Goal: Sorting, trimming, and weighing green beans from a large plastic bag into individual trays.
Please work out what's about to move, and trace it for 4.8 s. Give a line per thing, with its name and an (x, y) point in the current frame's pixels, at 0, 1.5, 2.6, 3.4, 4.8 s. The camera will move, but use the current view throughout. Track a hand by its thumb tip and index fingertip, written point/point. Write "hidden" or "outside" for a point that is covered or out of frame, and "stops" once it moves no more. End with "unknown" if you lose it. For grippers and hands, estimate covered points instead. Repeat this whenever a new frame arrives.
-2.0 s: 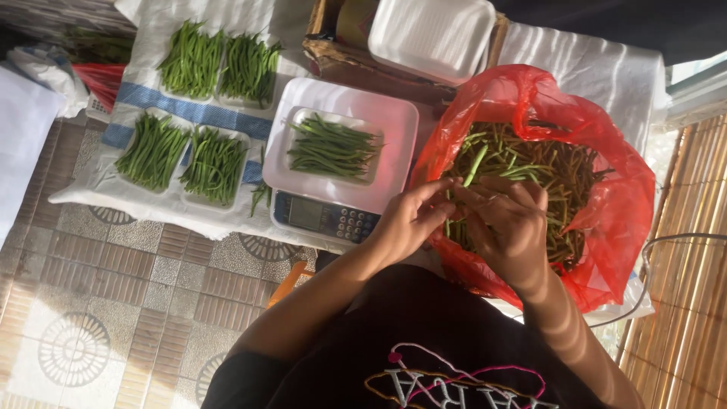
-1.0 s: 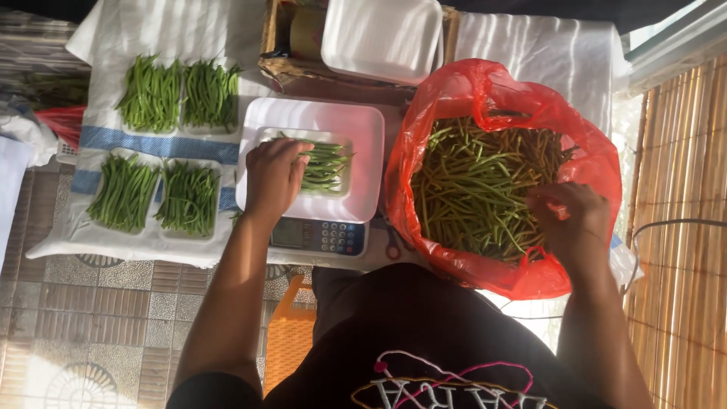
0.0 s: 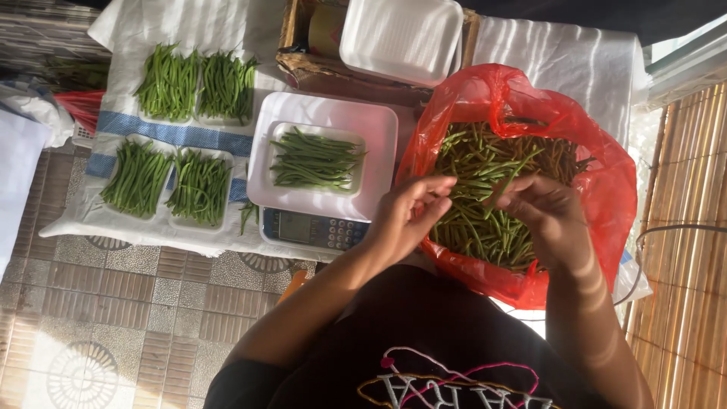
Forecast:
long green bean: hidden hidden (510, 197) (363, 166) hidden
left hand: (448, 208)/(451, 179) (435, 196)/(441, 185) (500, 195)/(501, 184) (365, 163)/(364, 159) (303, 165)/(304, 167)
right hand: (499, 200)/(500, 200) (529, 191)/(534, 193) (508, 203)/(499, 204) (496, 223)/(487, 207) (540, 193)/(533, 188)

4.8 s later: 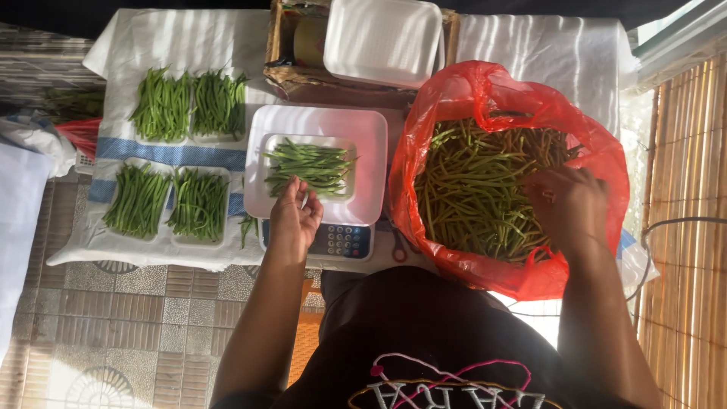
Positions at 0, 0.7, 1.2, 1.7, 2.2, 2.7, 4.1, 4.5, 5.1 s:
left hand: (296, 177)/(297, 179) (411, 190)/(412, 177) (450, 221)/(449, 200) (290, 161)/(318, 143) (287, 158)/(315, 149) (305, 149)/(319, 137) (299, 151)/(306, 148) (294, 148)/(301, 146) (304, 163)/(308, 163)
right hand: (532, 186)/(525, 181) (499, 188)/(488, 197) (433, 210)/(432, 202) (500, 188)/(490, 183) (574, 194)/(560, 187) (523, 178)/(519, 171) (513, 201)/(509, 194) (519, 202)/(515, 192) (526, 201)/(520, 191)

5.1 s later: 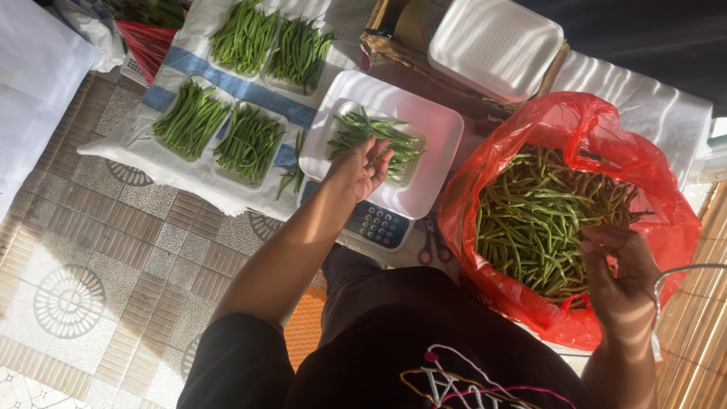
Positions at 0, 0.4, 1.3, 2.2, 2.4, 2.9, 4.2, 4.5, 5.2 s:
bunch of green beans: hidden hidden hidden hidden hidden hidden (460, 210) (456, 209) (518, 212)
left hand: (374, 136)/(376, 138) (339, 92)/(337, 81) (388, 132)/(393, 129) (524, 175)/(530, 151) (531, 210)/(543, 179) (515, 239)/(522, 226) (465, 190)/(472, 188) (459, 190)/(468, 186) (531, 194)/(540, 193)
right hand: (591, 245)/(591, 233) (627, 246)/(631, 239) (627, 244)/(637, 236) (538, 218)/(548, 219) (570, 215)/(571, 206) (560, 235)/(569, 220) (542, 193)/(537, 188) (473, 222)/(475, 226) (546, 223)/(556, 202)

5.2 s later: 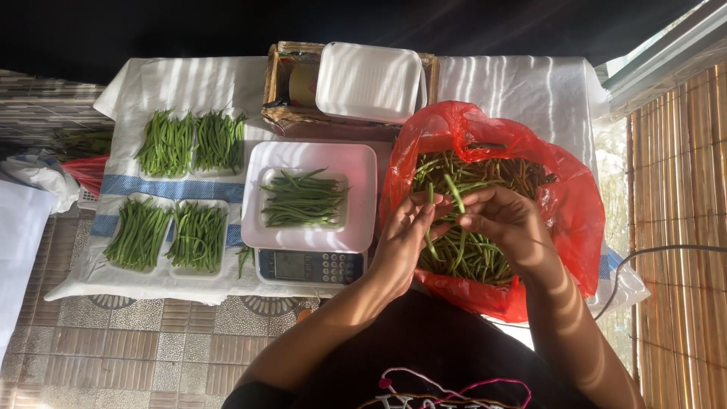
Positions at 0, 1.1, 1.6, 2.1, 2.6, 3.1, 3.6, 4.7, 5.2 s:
bunch of green beans: (428, 222) (374, 250) (416, 229) (354, 231) (356, 251) (357, 249) (358, 242) (364, 245) (384, 250)
left hand: (430, 204)/(441, 199) (366, 230)/(375, 219) (407, 201)/(417, 194) (337, 205)/(342, 193) (341, 219)/(348, 208) (345, 221)/(352, 211) (343, 214)/(350, 204) (351, 220)/(358, 213) (373, 226)/(383, 215)
right hand: (457, 221)/(460, 200) (448, 165)/(448, 156) (451, 221)/(456, 210) (416, 223)/(420, 229) (399, 244)/(408, 233) (403, 248)/(410, 240) (449, 222)/(442, 209) (523, 224)/(521, 223) (521, 238)/(523, 241)

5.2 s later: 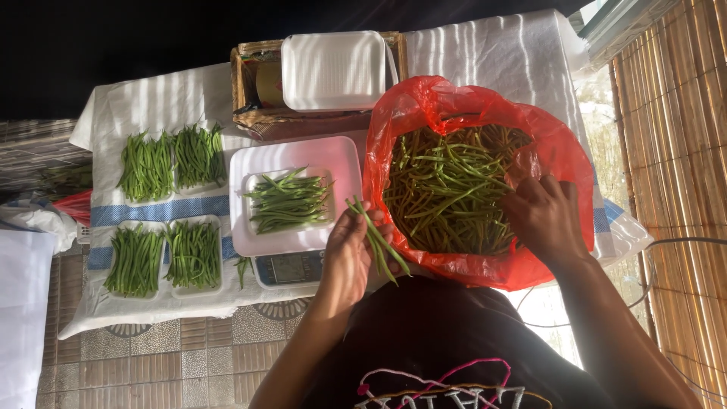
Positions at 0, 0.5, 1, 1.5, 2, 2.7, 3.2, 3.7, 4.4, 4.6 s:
bunch of green beans: (376, 239) (403, 224) (383, 220) (389, 227) (406, 224) (376, 223) (394, 217) (408, 212) (409, 214) (401, 210)
left hand: (361, 216)/(369, 203) (391, 202)/(398, 189) (367, 202)/(371, 184) (376, 207)/(382, 191) (393, 202)/(398, 188) (361, 202)/(362, 192) (388, 201)/(388, 186) (401, 197)/(403, 183) (406, 201)/(402, 181) (395, 199)/(390, 178)
right hand: (512, 204)/(515, 207) (437, 225)/(433, 218) (453, 197)/(449, 188) (525, 153)/(531, 149) (462, 198)/(470, 196) (444, 207)/(440, 208) (429, 197)/(431, 189) (419, 212)/(417, 205) (468, 176)/(475, 166) (470, 173)/(486, 158)

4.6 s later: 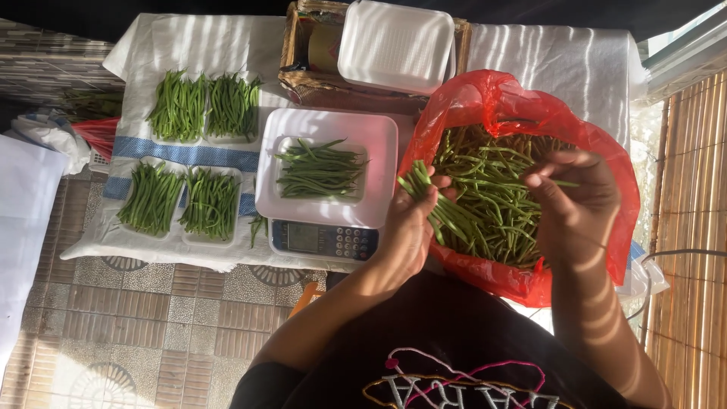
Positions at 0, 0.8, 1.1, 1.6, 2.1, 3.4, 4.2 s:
bunch of green beans: (437, 204) (403, 202) (349, 204) (297, 186) (314, 173) stops
left hand: (435, 191)/(433, 169) (410, 199)/(404, 163) (332, 179)/(336, 172) (285, 171)/(287, 160) (235, 197)/(247, 189) (255, 189)/(227, 175) (291, 212)/(303, 208)
right hand: (528, 180)/(551, 168) (396, 185)/(407, 139) (339, 164)/(338, 154) (302, 189)/(307, 194) (320, 172)/(323, 156) (323, 146)/(330, 142) (525, 127)/(526, 115)

